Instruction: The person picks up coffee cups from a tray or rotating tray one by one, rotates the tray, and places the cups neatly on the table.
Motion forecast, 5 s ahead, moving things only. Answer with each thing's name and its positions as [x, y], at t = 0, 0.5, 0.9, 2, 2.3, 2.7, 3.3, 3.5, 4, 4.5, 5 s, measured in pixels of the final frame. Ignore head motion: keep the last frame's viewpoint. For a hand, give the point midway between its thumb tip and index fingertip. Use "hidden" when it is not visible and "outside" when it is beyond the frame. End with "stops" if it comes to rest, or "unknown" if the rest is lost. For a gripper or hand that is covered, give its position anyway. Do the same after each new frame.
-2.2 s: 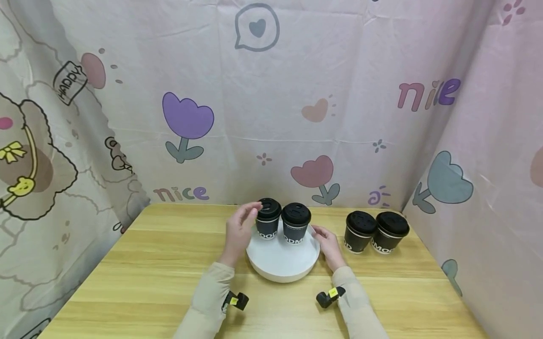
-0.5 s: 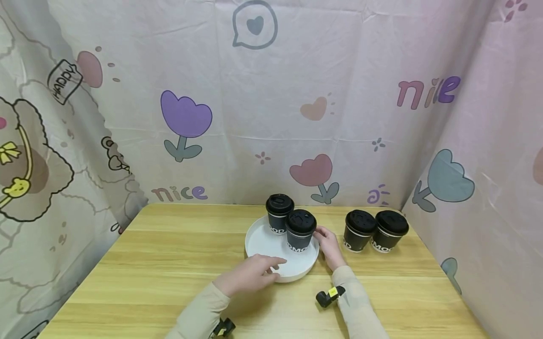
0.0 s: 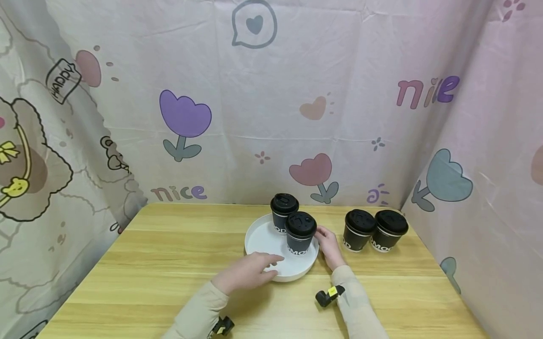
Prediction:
black lidded coffee cup: [300, 233] [300, 233] [299, 236] [294, 244] stops
black lidded coffee cup: [284, 213] [284, 213] [289, 212] [300, 217] stops
left hand: [275, 269] [298, 286] [290, 282] [273, 267] [262, 247] [246, 222] [244, 224] [245, 228] [246, 230] unknown
right hand: [307, 230] [307, 230] [307, 230] [308, 229] [308, 229] [308, 229] [308, 229] [308, 229] [310, 226] [317, 206] [289, 212]

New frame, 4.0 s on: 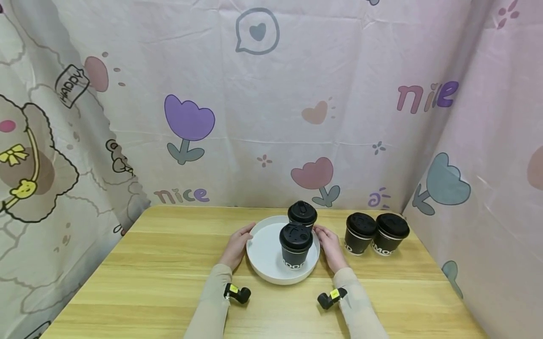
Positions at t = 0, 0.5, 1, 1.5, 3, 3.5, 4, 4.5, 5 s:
black lidded coffee cup: [295, 246] [295, 246] [295, 246] [294, 246] [302, 245] [323, 246] [354, 256] [378, 261] [391, 263]
right hand: [312, 228] [318, 209] [291, 214] [276, 233] [285, 236] [310, 237] [342, 247] [365, 250] [379, 250]

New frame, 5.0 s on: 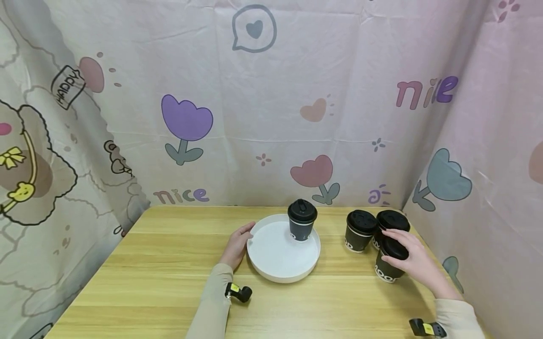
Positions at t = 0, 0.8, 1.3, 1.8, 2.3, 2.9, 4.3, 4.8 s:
black lidded coffee cup: [392, 260] [401, 257] stops
right hand: [380, 247] [388, 243] [385, 229] [357, 212] [329, 211] [315, 228] [311, 234] [312, 233]

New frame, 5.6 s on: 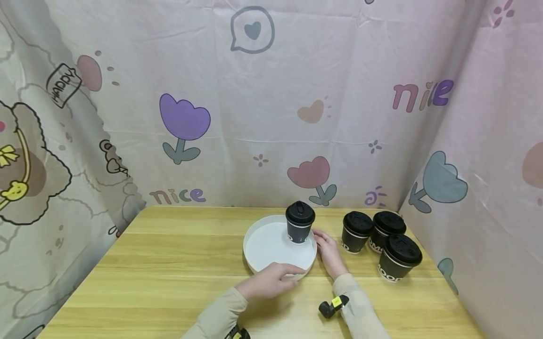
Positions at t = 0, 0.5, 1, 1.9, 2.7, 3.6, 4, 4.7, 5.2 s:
black lidded coffee cup: [300, 222] [305, 229] [306, 237] [306, 237] [301, 245] [297, 247] stops
left hand: [297, 280] [283, 277] [271, 273] [289, 279] [265, 279] [259, 269] [257, 239] [240, 216] [241, 229]

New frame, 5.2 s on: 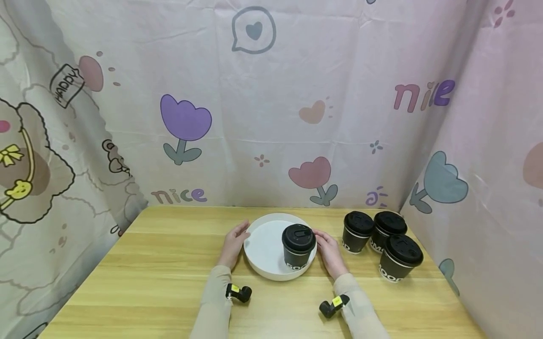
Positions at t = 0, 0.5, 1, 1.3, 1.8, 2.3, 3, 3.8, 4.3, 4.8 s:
black lidded coffee cup: [298, 247] [298, 247] [298, 247] [298, 247] [297, 247] [297, 247] [312, 237] [351, 255] [359, 258] [361, 259]
right hand: [309, 235] [312, 232] [311, 215] [293, 226] [285, 238] [284, 239] [300, 229] [342, 245] [349, 248] [349, 248]

